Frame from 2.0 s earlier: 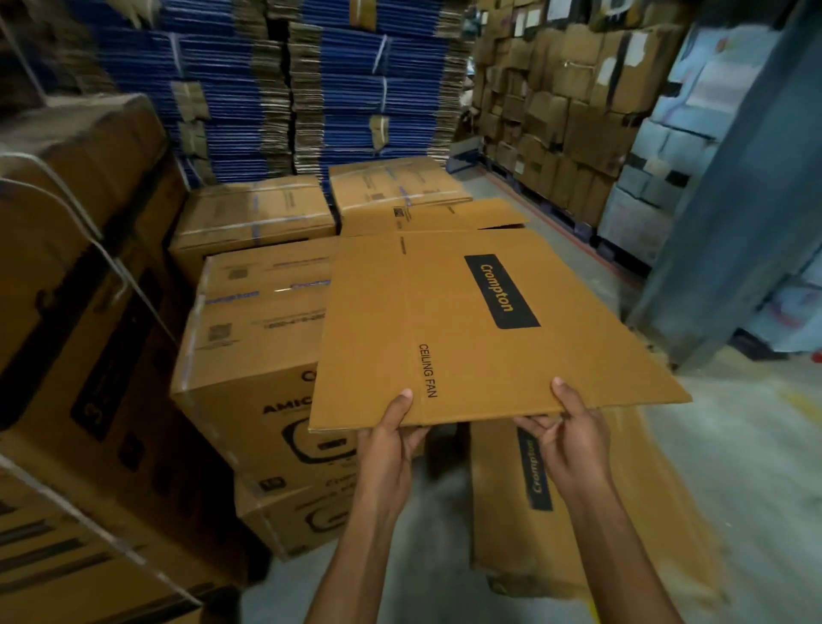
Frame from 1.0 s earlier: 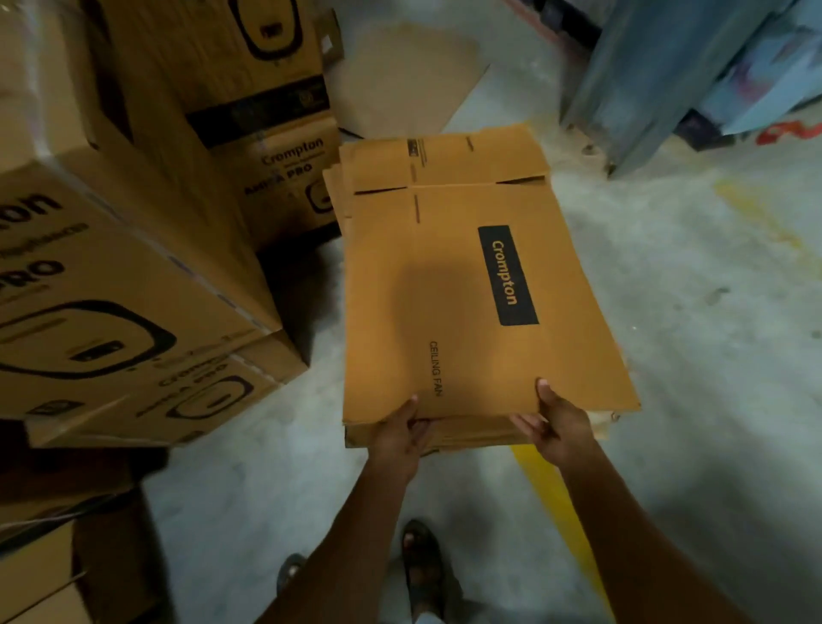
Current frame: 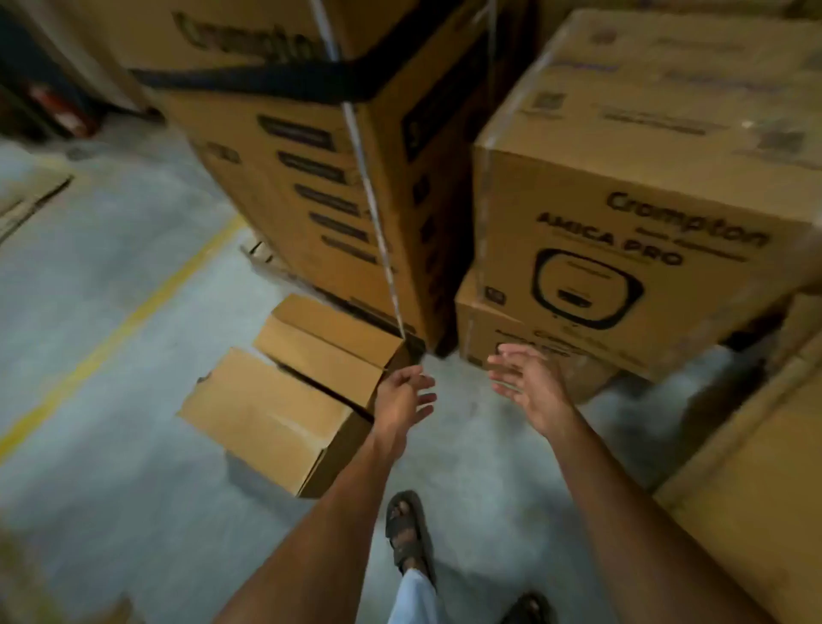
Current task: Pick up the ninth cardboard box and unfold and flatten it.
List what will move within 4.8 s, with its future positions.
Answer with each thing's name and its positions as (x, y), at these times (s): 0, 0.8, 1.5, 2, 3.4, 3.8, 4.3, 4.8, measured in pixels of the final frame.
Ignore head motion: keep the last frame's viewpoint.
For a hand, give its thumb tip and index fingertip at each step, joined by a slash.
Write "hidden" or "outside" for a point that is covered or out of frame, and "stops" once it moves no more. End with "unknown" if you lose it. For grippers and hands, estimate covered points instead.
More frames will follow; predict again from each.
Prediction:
brown Crompton carton with worn flaps: (272, 422) (276, 420) (270, 410) (222, 365) (671, 260) outside outside outside
left hand: (423, 379)/(426, 372) (295, 464)/(286, 477) (210, 429)/(210, 456) (93, 437)/(98, 466) unknown
right hand: (506, 359)/(497, 352) (332, 403)/(333, 399) (270, 368)/(286, 359) (210, 312)/(237, 303) unknown

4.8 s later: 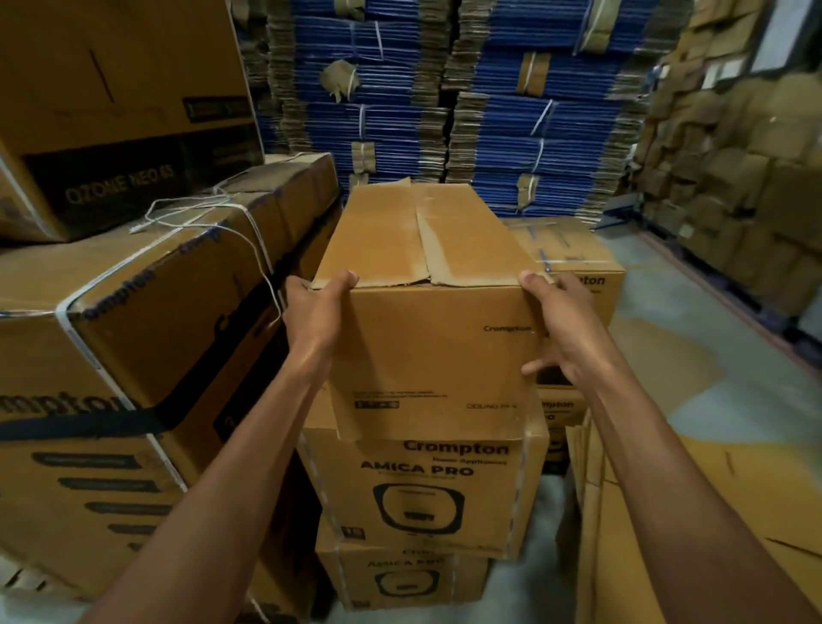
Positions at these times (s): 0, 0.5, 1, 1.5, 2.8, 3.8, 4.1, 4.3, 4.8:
brown Crompton carton with worn flaps: (430, 296) (399, 310) (420, 311) (442, 285) (417, 306) (427, 317) (428, 312) (419, 315) (438, 317)
left hand: (349, 270)/(324, 284) (384, 289)/(370, 252) (454, 340)/(442, 273) (448, 292)/(471, 199) (429, 440)/(442, 440) (415, 273)/(422, 265) (438, 278)/(434, 261) (439, 280)/(436, 261) (455, 292)/(454, 280)
right hand: (525, 271)/(531, 282) (477, 417)/(498, 431) (425, 422)/(436, 430) (462, 380)/(504, 382) (398, 351)/(396, 292) (410, 286)/(416, 265) (444, 232)/(444, 226) (426, 244)/(431, 235) (441, 276)/(440, 254)

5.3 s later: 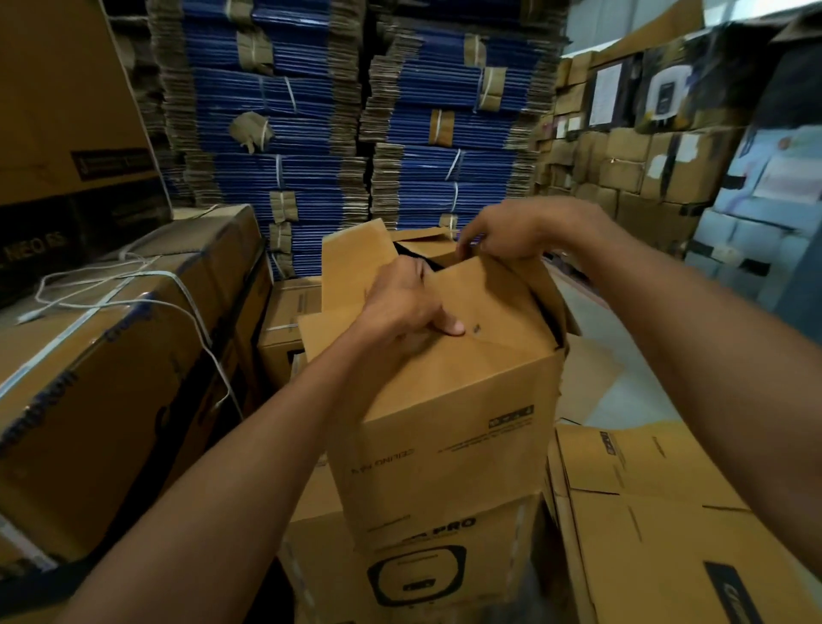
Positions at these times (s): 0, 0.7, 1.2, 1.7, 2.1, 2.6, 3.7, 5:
brown Crompton carton with worn flaps: (437, 373) (427, 348) (434, 370) (442, 379) (417, 370) (492, 368) (510, 360) (497, 361)
left hand: (463, 327)/(437, 295) (563, 332)/(561, 278) (551, 431)/(523, 445) (463, 313)/(435, 319) (242, 341)/(284, 291) (444, 396)/(456, 340) (489, 370)/(452, 362) (340, 332)/(296, 313)
right hand: (483, 248)/(452, 261) (454, 282)/(443, 295) (481, 419)/(447, 363) (476, 408)/(464, 371) (490, 386)/(481, 358) (481, 358)/(473, 336) (474, 349)/(467, 338) (449, 332)/(447, 337)

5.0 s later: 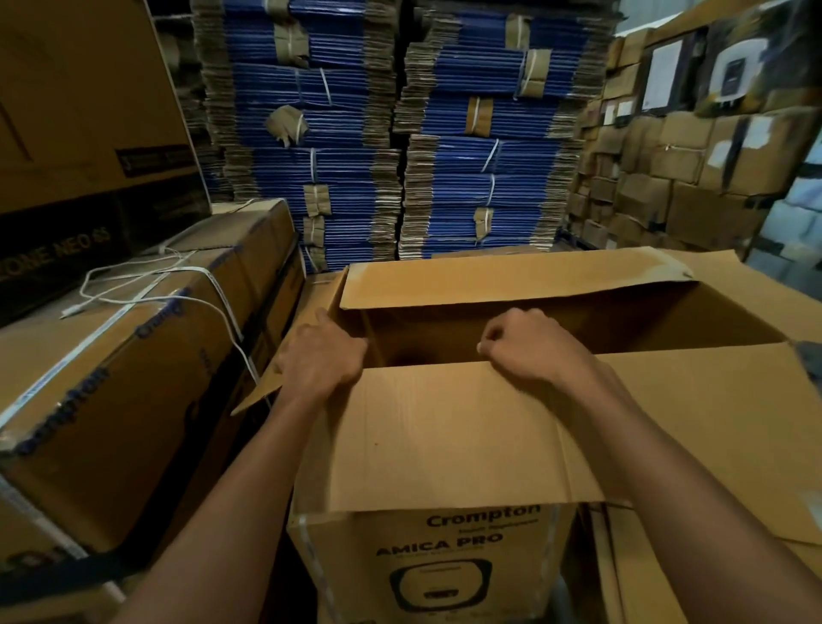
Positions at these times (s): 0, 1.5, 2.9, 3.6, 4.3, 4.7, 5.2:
brown Crompton carton with worn flaps: (533, 373) (521, 365) (513, 358) (498, 322) (494, 409) (484, 373) (484, 380)
left hand: (366, 336)/(323, 313) (359, 332)/(316, 308) (370, 498)/(381, 481) (338, 379)/(297, 355) (356, 448)/(305, 420) (342, 358)/(295, 316) (354, 351)/(335, 331)
right hand: (481, 340)/(478, 345) (485, 293)/(477, 264) (689, 487)/(691, 459) (693, 333)/(709, 307) (645, 399)/(673, 376) (639, 337)/(649, 292) (502, 364)/(524, 403)

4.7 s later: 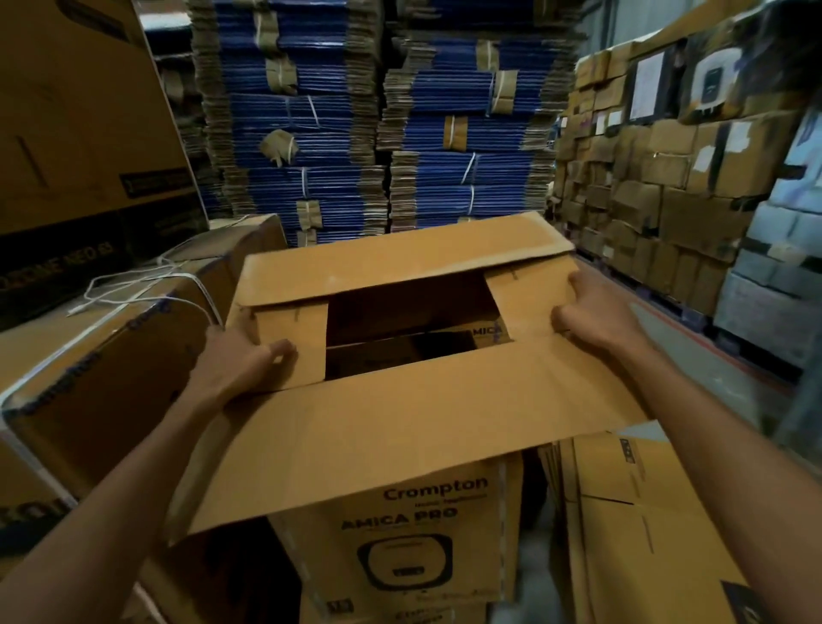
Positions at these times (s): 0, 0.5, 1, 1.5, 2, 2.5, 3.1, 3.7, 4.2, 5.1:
brown Crompton carton with worn flaps: (417, 354) (411, 358) (410, 347) (407, 357) (405, 360) (390, 359) (410, 355) (418, 349) (386, 343) (410, 334)
left hand: (293, 341)/(257, 308) (302, 335)/(290, 320) (305, 247)/(274, 201) (312, 269)/(286, 229) (289, 302)/(251, 262) (285, 304)/(251, 265) (292, 308)/(262, 272) (356, 359)/(345, 360) (181, 286)/(175, 226) (229, 319)/(241, 342)
right hand: (552, 320)/(566, 282) (420, 341)/(444, 376) (436, 364)/(448, 387) (437, 369)/(452, 387) (430, 348)/(455, 375) (495, 279)/(514, 232) (551, 305)/(582, 275) (451, 338)/(459, 365) (447, 325)/(461, 355) (366, 386)/(354, 372)

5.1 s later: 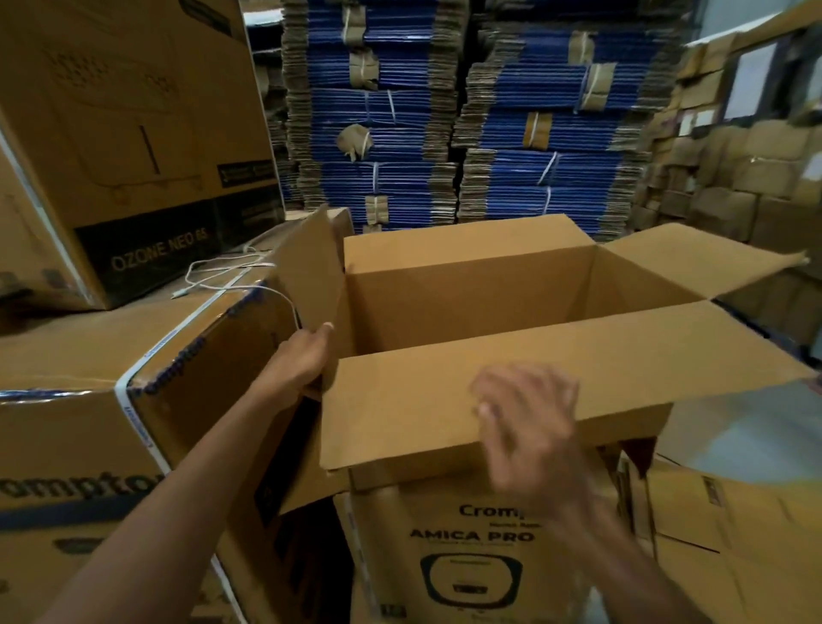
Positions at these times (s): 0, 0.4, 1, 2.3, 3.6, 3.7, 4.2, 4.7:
brown Crompton carton with worn flaps: (514, 347) (501, 350) (479, 354) (553, 356) outside outside outside outside

